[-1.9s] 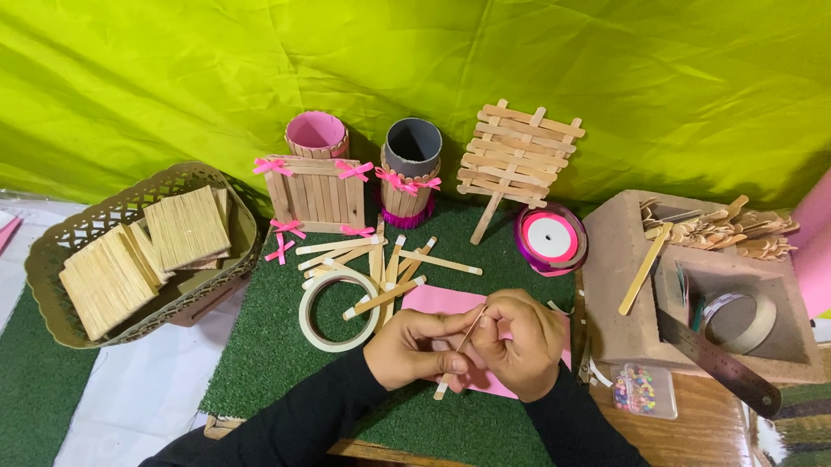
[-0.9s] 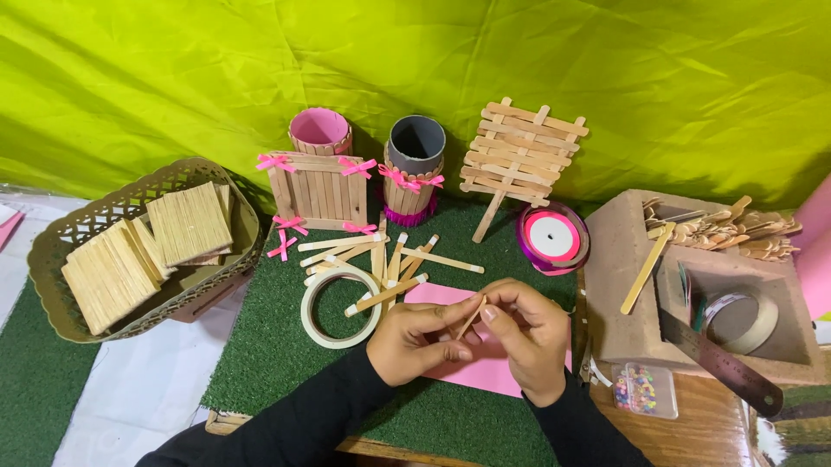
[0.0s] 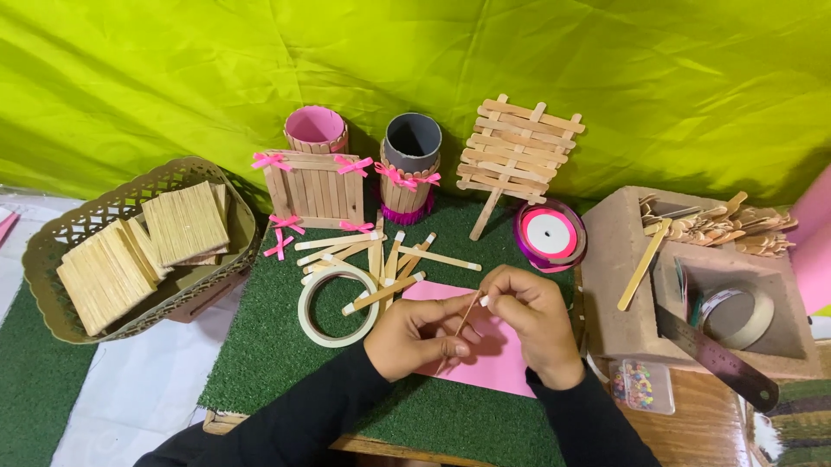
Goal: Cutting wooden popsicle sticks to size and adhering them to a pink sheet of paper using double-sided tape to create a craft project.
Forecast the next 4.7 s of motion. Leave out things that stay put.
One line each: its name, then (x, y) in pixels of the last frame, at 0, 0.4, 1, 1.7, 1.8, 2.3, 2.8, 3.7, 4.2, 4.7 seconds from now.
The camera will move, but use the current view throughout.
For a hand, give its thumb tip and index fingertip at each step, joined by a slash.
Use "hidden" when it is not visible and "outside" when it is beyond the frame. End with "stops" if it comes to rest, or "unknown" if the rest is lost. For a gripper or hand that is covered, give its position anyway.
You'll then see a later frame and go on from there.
wooden popsicle stick with taped ends: (458, 332) (432, 295) (429, 287) (431, 292) (431, 293) (431, 293) (425, 290) (421, 292) (445, 312) (434, 291)
plain wooden popsicle stick: (644, 265) (645, 259) (536, 290) stops
left hand: (460, 350)/(477, 297) (439, 303)/(446, 272) (436, 303)/(440, 266) (437, 305)/(442, 268) (436, 307)/(444, 269) (438, 310)/(445, 269) (435, 306)/(438, 264) (437, 313)/(428, 262) (457, 321)/(454, 278) (452, 307)/(447, 272)
right hand: (495, 305)/(492, 308) (532, 278)/(540, 273) (441, 340)/(438, 330) (442, 345)/(441, 336) (440, 349)/(445, 342) (442, 351)/(452, 348) (440, 347)/(439, 339) (445, 332)/(446, 326) (450, 324)/(460, 317) (458, 314)/(459, 304)

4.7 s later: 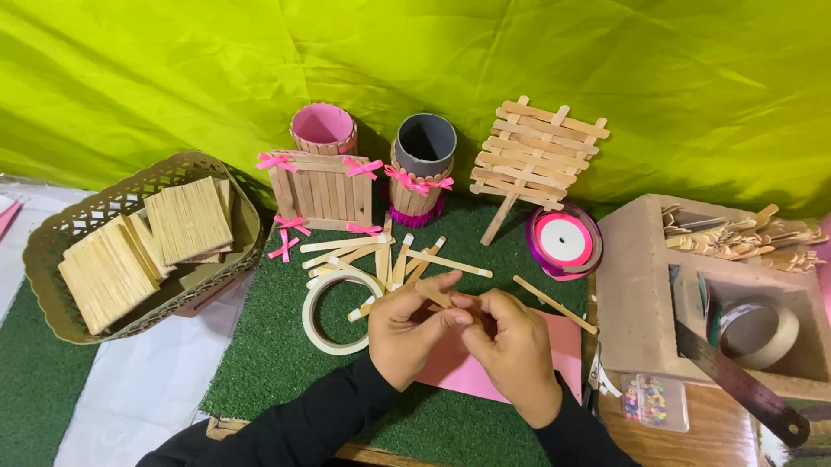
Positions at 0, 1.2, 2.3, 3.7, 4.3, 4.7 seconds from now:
wooden popsicle stick with taped ends: (444, 301) (454, 285) (501, 347) (437, 301) (426, 307) (424, 306)
pink sheet of paper: (491, 352) (491, 352) (491, 352) (501, 319) stops
left hand: (463, 319)/(459, 282) (460, 302)/(455, 280) (414, 327)/(413, 300) (416, 321)/(415, 301) stops
right hand: (468, 325)/(470, 315) (454, 312)/(456, 306) (504, 349)/(506, 350) (445, 302)/(443, 307) (437, 306)/(433, 310) (436, 305)/(431, 308)

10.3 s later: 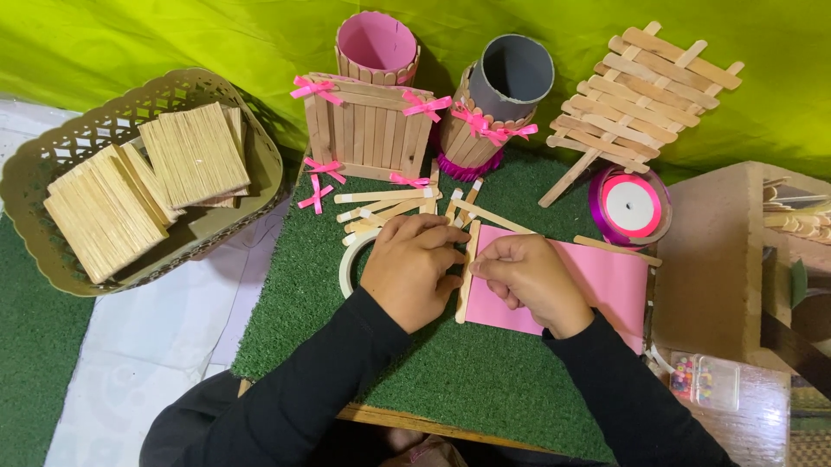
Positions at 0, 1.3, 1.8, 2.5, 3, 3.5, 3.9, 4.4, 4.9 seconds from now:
right hand: (484, 270)/(476, 271) (483, 270)/(476, 271) (483, 271)/(477, 272) (482, 271)/(476, 272) (479, 272)/(478, 275) (480, 273)/(479, 275) (481, 273)/(479, 277) (478, 274)/(481, 275) (493, 278)/(476, 246)

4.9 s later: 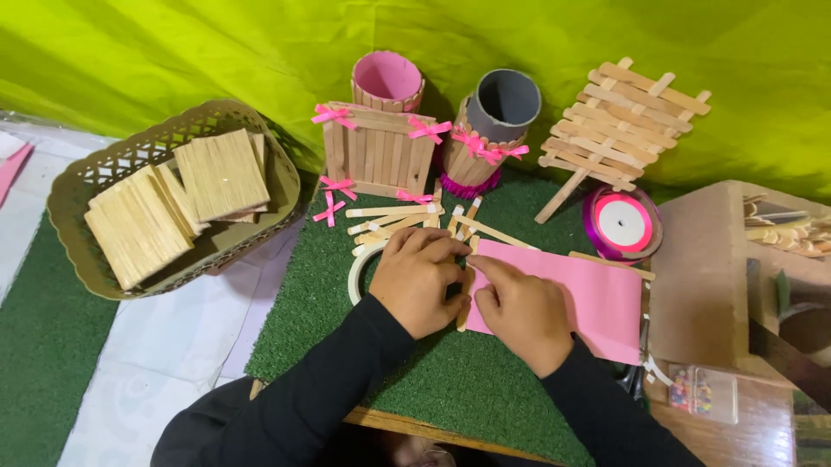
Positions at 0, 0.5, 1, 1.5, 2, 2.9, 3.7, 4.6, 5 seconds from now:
wooden popsicle stick with taped ends: (467, 284) (468, 293) (488, 303) stops
wooden popsicle stick with taped ends: (496, 233) (496, 233) (496, 233) (499, 229) (541, 216) (490, 270) (492, 280) (492, 283) (476, 248)
left hand: (464, 300)/(459, 283) (463, 303)/(458, 281) (453, 299)/(468, 266) (458, 296)/(475, 266) (484, 252)/(485, 236) (498, 259)/(512, 240) (501, 269)/(521, 257) (500, 274)/(514, 260) (475, 235)/(477, 223)
right hand: (491, 288)/(475, 258) (492, 297)/(475, 272) (490, 317)/(468, 294) (514, 241)/(508, 233) (552, 219)/(547, 219) (527, 246)/(533, 242) (517, 258)/(525, 256) (541, 242)/(537, 260) (569, 233)/(578, 252)

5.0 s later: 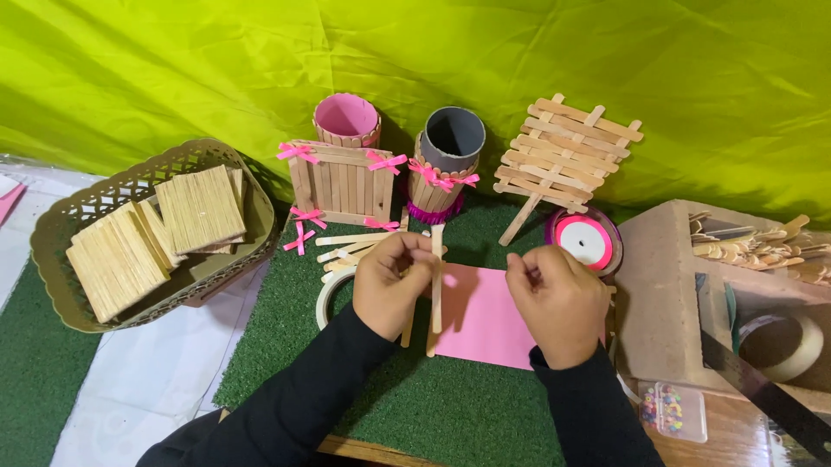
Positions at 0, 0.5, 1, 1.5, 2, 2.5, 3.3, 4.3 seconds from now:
wooden popsicle stick with taped ends: (438, 276) (431, 259) (407, 234) (393, 221) (415, 231) (331, 190) (334, 269) (351, 308)
white double-sided tape roll: (348, 301) (348, 301) (348, 301) (348, 301) (348, 301) (348, 301) (364, 311) (393, 342)
left hand: (432, 264)/(434, 253) (420, 250)/(422, 238) (407, 234)/(407, 226) (391, 220)/(391, 212) (416, 239)/(418, 230) (338, 211)/(338, 196) (369, 333)/(341, 267) (374, 390)/(359, 308)
right hand: (519, 258)/(529, 277) (448, 310)/(449, 286) (458, 290)/(457, 279) (552, 277)/(546, 261) (597, 292)/(594, 282) (479, 333)/(466, 328) (405, 331)/(392, 307) (457, 343)/(435, 311)

